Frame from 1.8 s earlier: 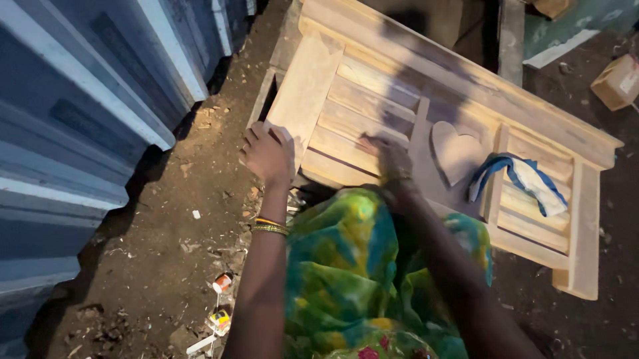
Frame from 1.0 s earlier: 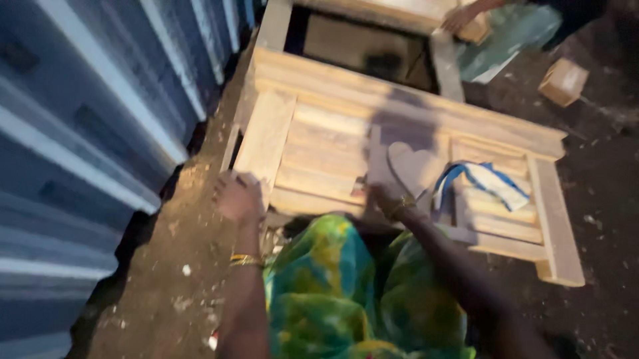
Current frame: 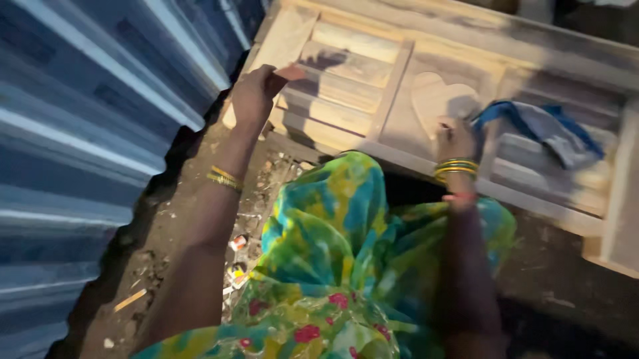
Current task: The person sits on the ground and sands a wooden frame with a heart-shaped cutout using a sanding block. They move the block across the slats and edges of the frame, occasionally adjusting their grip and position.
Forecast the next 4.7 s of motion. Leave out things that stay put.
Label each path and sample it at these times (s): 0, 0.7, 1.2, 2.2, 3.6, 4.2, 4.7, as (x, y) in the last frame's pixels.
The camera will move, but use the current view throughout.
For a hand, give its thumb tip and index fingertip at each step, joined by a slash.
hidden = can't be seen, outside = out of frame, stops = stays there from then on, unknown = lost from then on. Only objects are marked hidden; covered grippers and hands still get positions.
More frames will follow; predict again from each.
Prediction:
reddish sandpaper piece: (289, 74) (331, 120) (327, 124) (338, 131) (355, 138) (358, 139) (354, 145)
left hand: (276, 85)/(274, 78) (325, 123)/(327, 115) (319, 127)/(320, 119) (327, 136)/(332, 126) (343, 140)/(350, 132) (343, 141)/(348, 133) (339, 145)/(348, 135)
right hand: (439, 129)/(441, 121) (430, 140)/(429, 133) (411, 145)/(412, 136) (389, 148)/(392, 137) (392, 154)/(395, 140) (385, 148)/(391, 141) (387, 147)/(391, 141)

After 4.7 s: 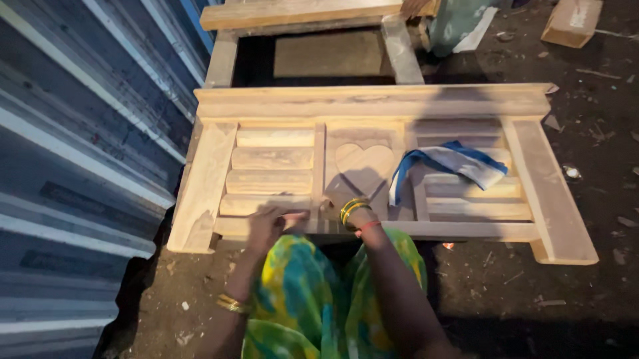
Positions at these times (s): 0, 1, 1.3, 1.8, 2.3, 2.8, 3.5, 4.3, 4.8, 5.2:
reddish sandpaper piece: (293, 216) (249, 215) (302, 213) (273, 216) (249, 183) (309, 193) (305, 192) (297, 169) (268, 164) (269, 167)
left hand: (279, 222)/(284, 210) (248, 221)/(248, 211) (292, 217)/(298, 209) (267, 216)/(270, 207) (239, 189)/(244, 182) (298, 200)/(303, 187) (292, 195)/(299, 186) (286, 172)/(286, 165) (264, 168)/(263, 159) (265, 170)/(269, 163)

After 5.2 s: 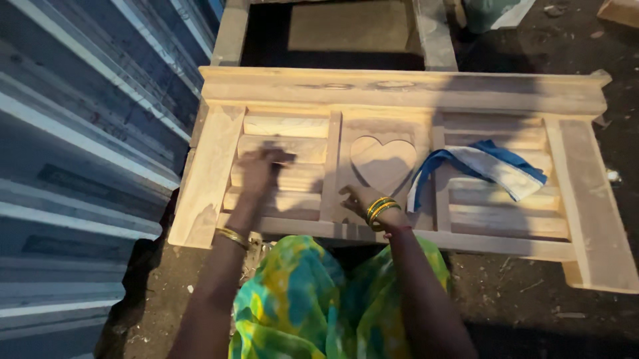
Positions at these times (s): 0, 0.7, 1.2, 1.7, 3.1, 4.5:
reddish sandpaper piece: (281, 162) (271, 154) (301, 165) (322, 173) (306, 136) (289, 138)
left hand: (277, 165)/(281, 158) (270, 165)/(272, 156) (291, 167)/(294, 161) (309, 181)/(316, 170) (310, 145)/(315, 137) (290, 147)/(296, 135)

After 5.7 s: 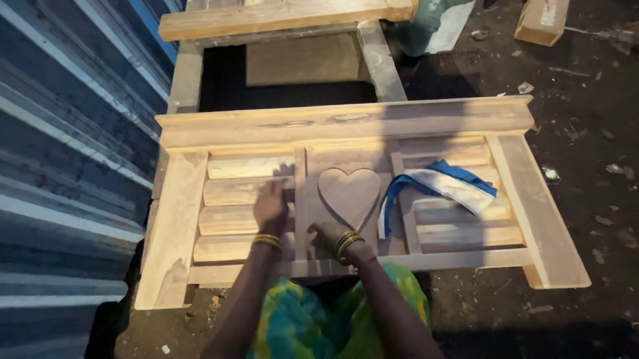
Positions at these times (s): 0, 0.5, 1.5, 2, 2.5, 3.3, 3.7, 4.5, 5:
reddish sandpaper piece: (280, 189) (298, 150) (301, 161) (304, 157) (305, 163) (302, 153) (307, 199) (279, 189) (278, 177)
left hand: (285, 194)/(285, 182) (299, 163)/(298, 152) (298, 184)/(296, 166) (303, 173)/(303, 163) (287, 176)/(291, 168) (300, 162)/(298, 155) (301, 221)/(309, 193) (269, 200)/(275, 188) (275, 182)/(276, 177)

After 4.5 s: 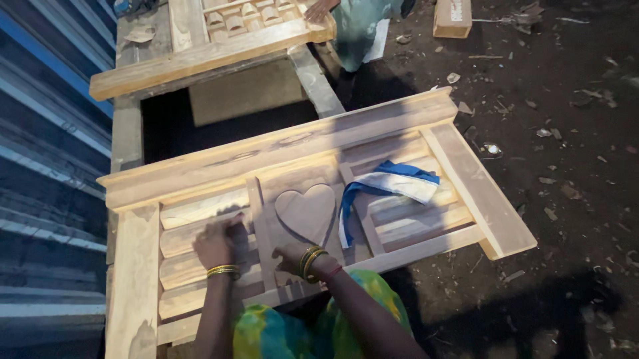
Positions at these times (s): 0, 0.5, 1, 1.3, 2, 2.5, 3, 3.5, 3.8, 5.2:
reddish sandpaper piece: (232, 223) (232, 211) (224, 215) (177, 219) (195, 214) (235, 220) (260, 209) (200, 220) (215, 217) (243, 209)
left hand: (223, 236)/(227, 223) (229, 216)/(230, 211) (242, 219)/(242, 210) (198, 219)/(200, 210) (198, 217)/(193, 212) (225, 226)/(230, 213) (249, 216)/(253, 207) (199, 216)/(194, 208) (248, 216)/(248, 205) (239, 220)/(244, 210)

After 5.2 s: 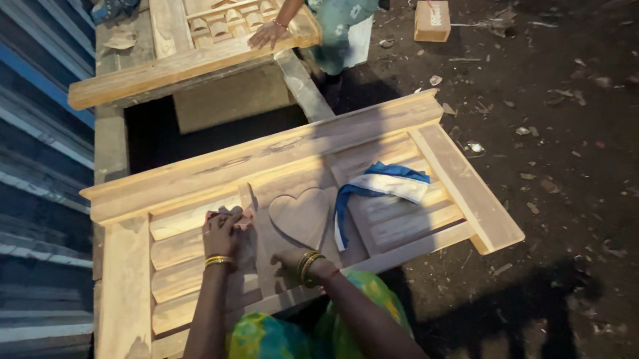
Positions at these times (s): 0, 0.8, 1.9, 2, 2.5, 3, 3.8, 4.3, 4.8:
reddish sandpaper piece: (236, 218) (158, 236) (254, 225) (226, 233) (222, 227) (179, 232) (228, 225) (180, 235) (208, 227)
left hand: (232, 229)/(236, 219) (169, 243)/(171, 231) (254, 239)/(256, 223) (223, 236)/(226, 222) (220, 232)/(222, 219) (199, 233)/(194, 228) (222, 236)/(225, 223) (189, 241)/(190, 230) (212, 238)/(213, 229)

